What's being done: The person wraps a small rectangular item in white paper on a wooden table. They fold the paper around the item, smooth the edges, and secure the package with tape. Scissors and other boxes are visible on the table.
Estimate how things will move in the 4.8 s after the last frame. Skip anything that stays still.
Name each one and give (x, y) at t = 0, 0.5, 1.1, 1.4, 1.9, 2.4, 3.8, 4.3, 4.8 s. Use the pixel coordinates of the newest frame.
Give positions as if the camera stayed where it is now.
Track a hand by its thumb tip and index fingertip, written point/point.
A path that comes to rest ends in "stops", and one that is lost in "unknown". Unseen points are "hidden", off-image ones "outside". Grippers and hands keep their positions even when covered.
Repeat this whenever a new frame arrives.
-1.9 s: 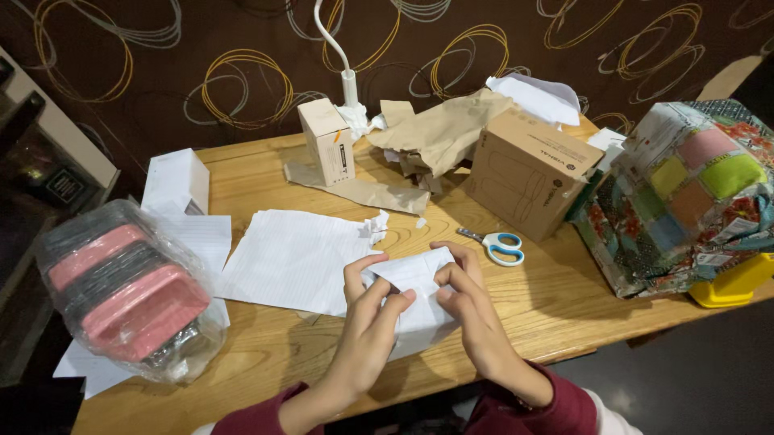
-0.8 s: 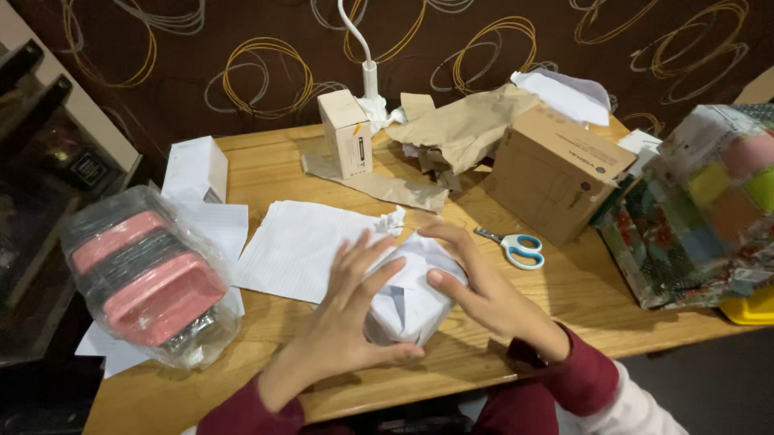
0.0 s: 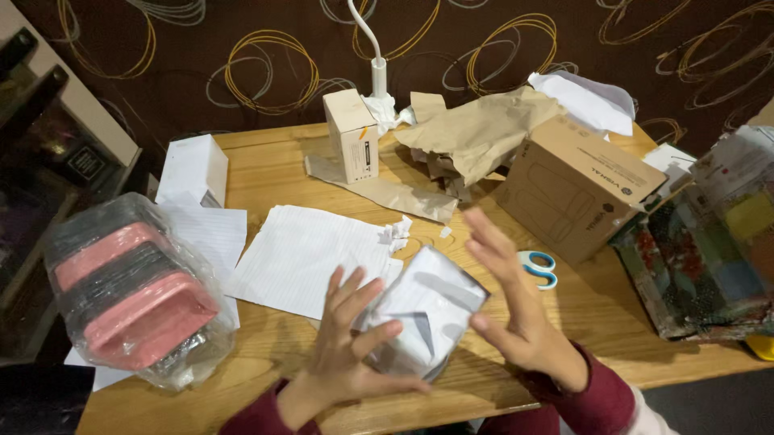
white paper-wrapped package: (422, 314) (472, 342) (448, 295) (446, 295) (419, 313) (431, 301) stops
left hand: (427, 389)/(396, 315) (448, 414)/(463, 365) (460, 396)/(446, 325) (466, 384)/(449, 313) (385, 356)/(393, 314) (418, 363)/(444, 337) (392, 389)/(410, 376) (395, 382)/(407, 366) (403, 383)/(411, 369)
right hand: (466, 315)/(463, 244) (491, 395)/(496, 323) (485, 381)/(501, 304) (473, 365)/(468, 298) outside/(435, 355) (483, 334)/(475, 278) (459, 381)/(455, 367) (468, 382)/(434, 366) (454, 397)/(437, 369)

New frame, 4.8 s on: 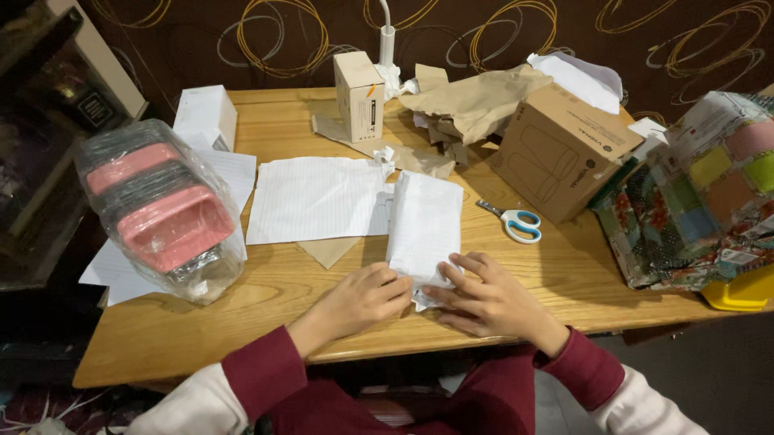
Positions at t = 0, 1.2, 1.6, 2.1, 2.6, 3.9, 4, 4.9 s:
white paper-wrapped package: (424, 236) (428, 224) (478, 235) (595, 254) (600, 252) (601, 222) stops
left hand: (396, 306)/(404, 293) (420, 285)/(437, 251) (467, 303)/(489, 269) (567, 317)/(601, 283) (571, 313)/(606, 279) (587, 284)/(612, 238) (585, 287)/(612, 238) (565, 284)/(573, 277)
right hand: (441, 318)/(427, 290) (442, 283)/(461, 248) (488, 303)/(489, 257) (585, 321)/(606, 274) (590, 319)/(609, 269) (614, 279)/(628, 243) (615, 282)/(624, 244) (616, 296)/(625, 285)

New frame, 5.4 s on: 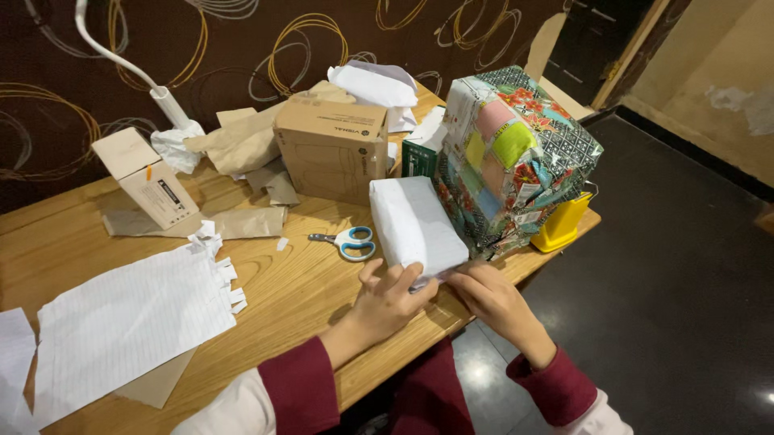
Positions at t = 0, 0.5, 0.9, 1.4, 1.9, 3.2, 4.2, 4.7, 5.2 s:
left hand: (424, 294)/(430, 286) (429, 287)/(438, 282) (432, 289)/(434, 281) (429, 293)/(438, 288) (432, 291)/(431, 285) (427, 279)/(435, 269) (419, 289)/(417, 283) (420, 288)/(423, 282) (435, 289)/(433, 282)
right hand: (455, 290)/(451, 275) (453, 284)/(449, 273) (452, 290)/(445, 278) (452, 290)/(450, 280) (450, 292)/(448, 283) (447, 277)/(441, 260) (446, 275)/(445, 264) stops

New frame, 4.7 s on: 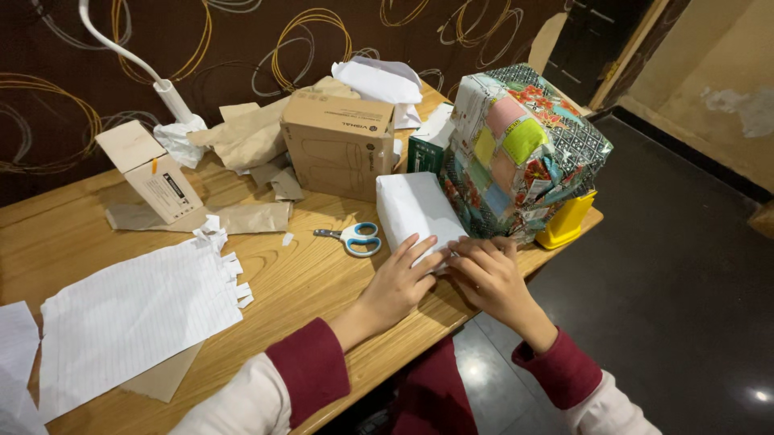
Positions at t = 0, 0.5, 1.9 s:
left hand: (426, 284)/(429, 278) (442, 285)/(440, 278) (336, 308)/(327, 282)
right hand: (453, 273)/(452, 260) (452, 274)/(453, 262) (374, 299)/(366, 286)

